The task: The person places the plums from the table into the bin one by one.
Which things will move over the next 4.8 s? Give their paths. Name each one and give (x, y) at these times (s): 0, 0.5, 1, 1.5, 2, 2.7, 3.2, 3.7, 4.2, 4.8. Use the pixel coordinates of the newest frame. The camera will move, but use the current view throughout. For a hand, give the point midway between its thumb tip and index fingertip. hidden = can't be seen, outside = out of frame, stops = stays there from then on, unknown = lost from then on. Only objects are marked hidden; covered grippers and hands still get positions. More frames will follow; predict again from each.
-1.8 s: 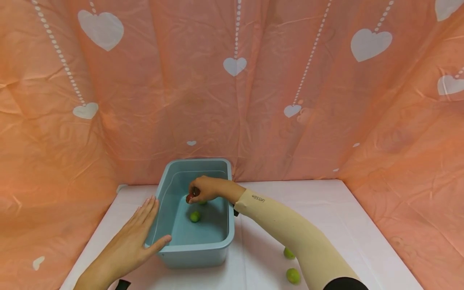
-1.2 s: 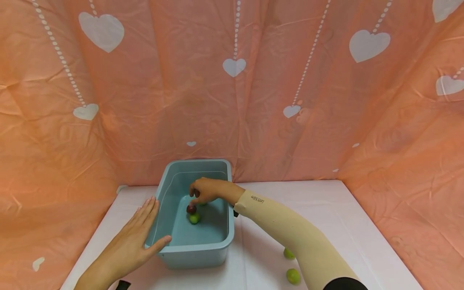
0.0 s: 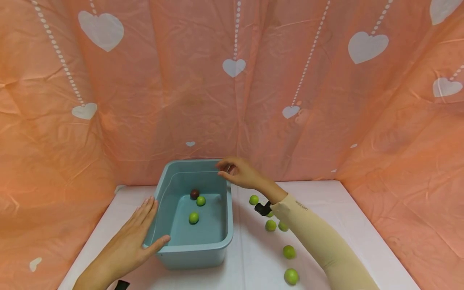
green plum: (254, 200) (254, 200) (254, 200) (254, 200) (254, 199) (253, 201) (252, 199) (248, 192) (244, 186) (241, 180)
right hand: (215, 173) (233, 175) (245, 187) (251, 196) (252, 200) (251, 201) (250, 200) (246, 194) (242, 188) (239, 183)

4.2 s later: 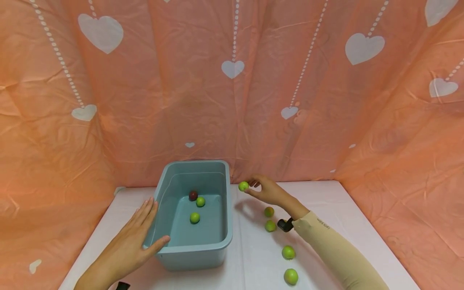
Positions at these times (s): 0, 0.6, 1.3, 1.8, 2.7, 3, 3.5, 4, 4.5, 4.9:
green plum: (244, 186) (240, 180) (231, 174) (220, 175) (198, 186) (193, 190) (189, 195) (188, 199) (191, 202) (184, 198)
right hand: (242, 189) (238, 184) (229, 178) (219, 178) (197, 188) (191, 193) (187, 197) (186, 201) stops

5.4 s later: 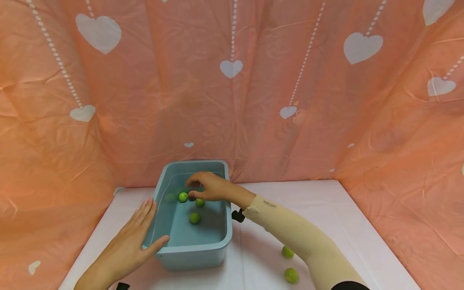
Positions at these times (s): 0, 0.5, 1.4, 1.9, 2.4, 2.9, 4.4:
green plum: (268, 212) (268, 212) (268, 212) (268, 212) (268, 212) (269, 211) (255, 197)
right hand: (185, 192) (200, 183) (236, 188) (249, 196) (261, 203) (266, 210) (253, 200)

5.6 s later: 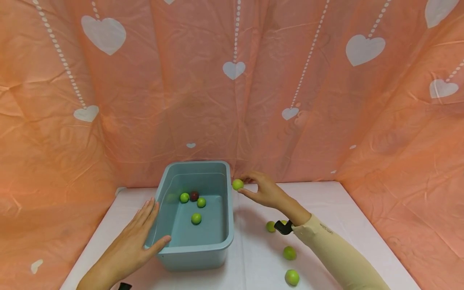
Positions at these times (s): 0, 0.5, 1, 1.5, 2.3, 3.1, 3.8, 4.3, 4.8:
green plum: (238, 184) (223, 184) (210, 186) (198, 193) (191, 206) (192, 229) stops
right hand: (235, 188) (220, 187) (208, 188) (195, 195) (188, 207) (188, 212) (190, 195) (212, 189) (234, 189)

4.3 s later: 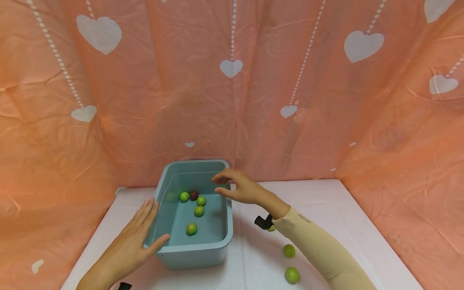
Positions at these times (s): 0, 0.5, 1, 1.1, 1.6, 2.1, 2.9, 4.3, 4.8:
green plum: (271, 227) (271, 227) (271, 227) (271, 227) (271, 227) (271, 224) (269, 224) (248, 197) (236, 190)
right hand: (211, 188) (233, 188) (249, 199) (251, 201) (263, 214) (268, 223) (268, 225) (245, 200) (233, 192)

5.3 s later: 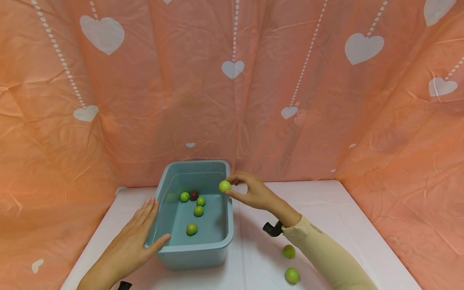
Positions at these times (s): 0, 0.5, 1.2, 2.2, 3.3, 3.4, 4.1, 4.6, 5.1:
green plum: (225, 187) (211, 188) (195, 194) (189, 205) (196, 218) stops
right hand: (222, 190) (209, 191) (193, 196) (186, 206) (183, 205) (183, 202) (200, 191) (224, 193) (248, 200)

